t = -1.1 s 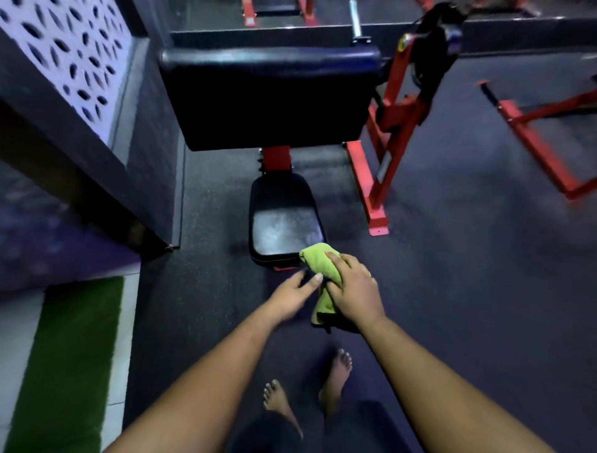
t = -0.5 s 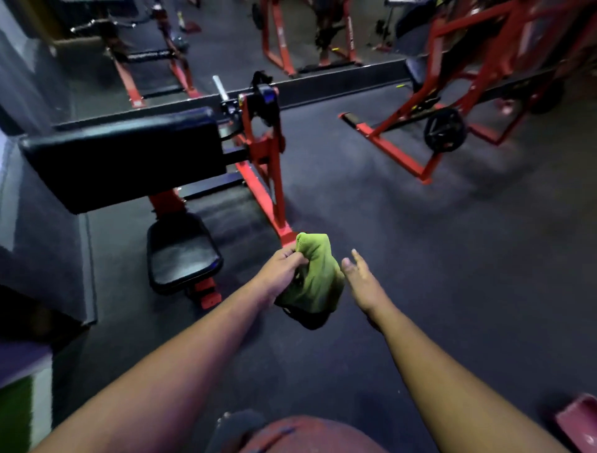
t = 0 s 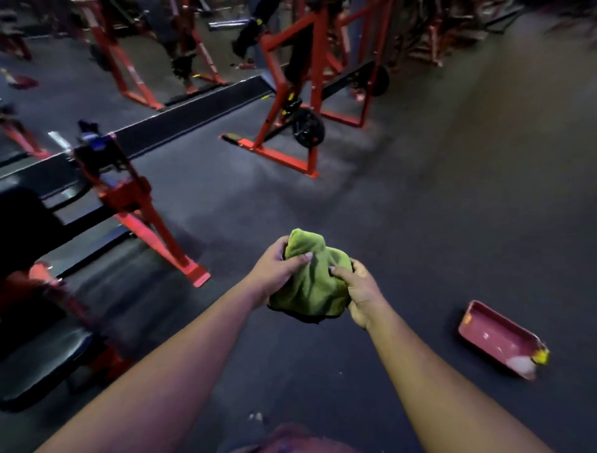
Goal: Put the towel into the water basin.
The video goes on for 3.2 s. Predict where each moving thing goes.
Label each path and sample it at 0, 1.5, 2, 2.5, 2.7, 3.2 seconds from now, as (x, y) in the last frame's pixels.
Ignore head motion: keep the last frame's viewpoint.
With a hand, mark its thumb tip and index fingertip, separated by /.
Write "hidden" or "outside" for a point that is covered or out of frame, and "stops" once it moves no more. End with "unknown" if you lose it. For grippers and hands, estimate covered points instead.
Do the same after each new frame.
green towel: (311, 276) outside (571, 291) (526, 311) (513, 312) (540, 294)
left hand: (312, 257)/(306, 246) (593, 259)/(584, 267) (550, 285)/(551, 275) (511, 301)/(511, 300) (498, 308)/(498, 307) (542, 282)/(525, 279)
right hand: (330, 268)/(334, 261) outside (594, 309)/(594, 302) (548, 325)/(543, 322) (532, 332)/(530, 329) (565, 296)/(564, 303)

